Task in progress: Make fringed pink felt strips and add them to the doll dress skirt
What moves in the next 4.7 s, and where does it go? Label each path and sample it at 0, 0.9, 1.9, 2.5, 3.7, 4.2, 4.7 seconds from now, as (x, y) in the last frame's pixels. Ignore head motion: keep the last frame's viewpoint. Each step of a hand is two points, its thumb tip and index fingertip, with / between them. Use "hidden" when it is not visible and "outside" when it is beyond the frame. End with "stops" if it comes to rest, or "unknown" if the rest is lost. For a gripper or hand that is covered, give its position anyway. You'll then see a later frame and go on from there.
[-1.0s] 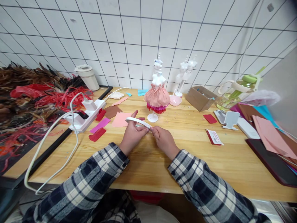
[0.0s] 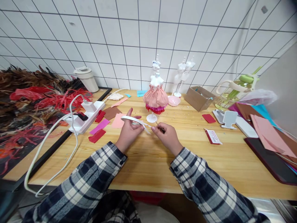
white double-sided tape roll: (133, 121) (141, 124) (138, 123) (134, 121) (137, 122) (137, 123) (131, 120)
black thread snips: (160, 128) (159, 125) (158, 127) (160, 125) (151, 128) (152, 130) (157, 125)
left hand: (146, 127)/(132, 109) (148, 133)/(143, 113) (150, 129)/(137, 111) (146, 126)/(134, 110) (149, 128)/(135, 111) (150, 128)/(135, 111) (146, 127)/(131, 108)
right hand: (152, 127)/(155, 133) (152, 129)/(154, 130) (150, 130)/(151, 131) (154, 126)/(156, 122) (152, 127)/(151, 132) (153, 126)/(152, 133) (157, 124)/(160, 135)

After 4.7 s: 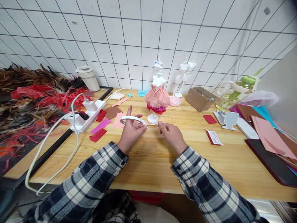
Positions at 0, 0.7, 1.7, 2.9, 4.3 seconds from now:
white double-sided tape roll: (133, 120) (125, 119) (101, 120) (138, 126) (137, 125)
black thread snips: (159, 125) (170, 126) (154, 139) (156, 132) (154, 132)
pink felt strip: hidden (156, 125) (149, 139) (144, 118) (144, 118)
left hand: (148, 127)/(133, 107) (142, 123)/(122, 104) (95, 105)/(88, 98) (151, 140)/(140, 111) (148, 133)/(135, 110)
right hand: (158, 124)/(161, 135) (172, 131)/(170, 131) (152, 141)/(148, 140) (148, 135)/(148, 135) (148, 136)/(149, 135)

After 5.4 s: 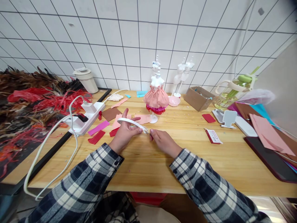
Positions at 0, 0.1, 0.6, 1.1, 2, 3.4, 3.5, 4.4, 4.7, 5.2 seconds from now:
white double-sided tape roll: (131, 123) (130, 123) (133, 125) (133, 125) (132, 124) (137, 128) stops
black thread snips: (148, 132) (149, 131) (149, 133) (148, 132) (168, 137) (157, 130) (157, 130) (150, 130) stops
left hand: (143, 129)/(126, 109) (143, 129)/(126, 109) (145, 131)/(128, 109) (146, 131)/(129, 110) (146, 133)/(128, 107) (149, 134)/(136, 112) (148, 133)/(136, 112) (145, 130)/(132, 112) (147, 132)/(134, 113) (148, 132)/(133, 112)
right hand: (151, 130)/(152, 140) (152, 129)/(152, 139) (150, 130)/(151, 140) (148, 132)/(148, 138) (163, 141)/(169, 147) (150, 135)/(152, 137) (150, 134)/(151, 136) (151, 130)/(152, 139) (149, 132)/(152, 138) (148, 131)/(152, 139)

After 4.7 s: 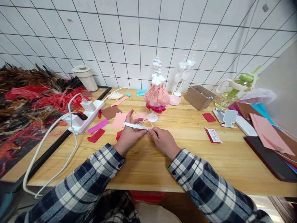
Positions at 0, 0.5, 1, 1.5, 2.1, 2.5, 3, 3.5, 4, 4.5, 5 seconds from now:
white double-sided tape roll: (135, 126) (135, 126) (132, 125) (140, 131) (142, 132) (143, 133) (142, 132) (134, 125) (134, 125) (118, 118) (115, 109)
black thread snips: (148, 130) (148, 130) (159, 130) (156, 131) (155, 135) (154, 138) (154, 137) (170, 122) (178, 122) stops
long twisted strip of tape: hidden hidden hidden hidden hidden hidden hidden (157, 125) (155, 131) (155, 127) (152, 137)
left hand: (148, 131)/(134, 111) (148, 131)/(133, 111) (145, 130)/(134, 110) (151, 139)/(144, 114) (153, 141)/(146, 114) (154, 142)/(147, 115) (153, 141)/(147, 115) (147, 132)/(138, 110) (146, 132)/(136, 110) (133, 121)/(129, 123) (129, 116)/(125, 118)
right hand: (149, 130)/(152, 137) (148, 130)/(152, 138) (159, 125)/(160, 135) (158, 126)/(161, 136) (157, 131)/(161, 136) (157, 133)/(159, 137) (158, 132)/(160, 136) (170, 119)/(172, 126) (155, 133)/(152, 128) (156, 130)/(154, 130) (167, 123)/(166, 124)

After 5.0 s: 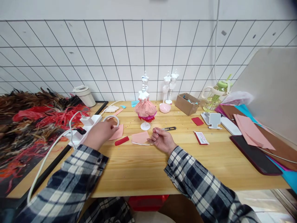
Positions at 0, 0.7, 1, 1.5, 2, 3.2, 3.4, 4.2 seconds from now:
pink felt strip: (140, 138) (122, 124) (121, 124) (122, 124) (121, 124) (119, 124) (122, 127) (122, 127)
red felt strip: (122, 141) (123, 135) (122, 136) (119, 135) (120, 136) stops
long twisted strip of tape: (142, 144) (144, 151) (186, 139) (203, 131) (204, 135) (234, 159) stops
short white strip of tape: hidden (159, 129) (159, 129) (159, 129) (159, 129) (155, 125) (152, 129) (125, 133)
left hand: (123, 127)/(120, 129) (126, 135)/(126, 128) (126, 136)/(124, 129) (122, 136)/(123, 132) (122, 135)/(123, 131) (123, 133)/(120, 126) (139, 137)/(141, 139) (135, 134)/(135, 134)
right hand: (156, 130)/(155, 131) (157, 144)/(155, 147) (188, 140)/(183, 138) (202, 134)/(204, 133) (205, 135)/(209, 134) (156, 125)/(156, 126) (155, 128)/(155, 130) (160, 121)/(158, 120)

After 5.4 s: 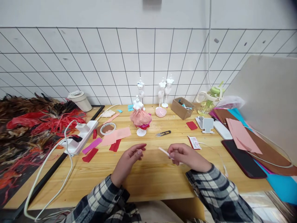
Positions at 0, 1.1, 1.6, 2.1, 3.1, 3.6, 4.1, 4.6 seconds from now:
short white strip of tape: (165, 152) (149, 146) (145, 135) (147, 139) (147, 138) (146, 137) (148, 140) (148, 140)
left hand: (143, 151)/(146, 144) (146, 147)/(146, 150) (136, 140)/(143, 136) (139, 146)/(145, 138) (138, 147)/(145, 137) (141, 149)/(146, 137) (145, 153)/(146, 139) (143, 153)/(145, 138)
right hand: (168, 154)/(170, 157) (151, 148)/(148, 148) (157, 138)/(166, 127) (150, 143)/(154, 129) (151, 141)/(156, 127) (159, 140)/(164, 124) (152, 141)/(154, 127) (152, 141)/(160, 125)

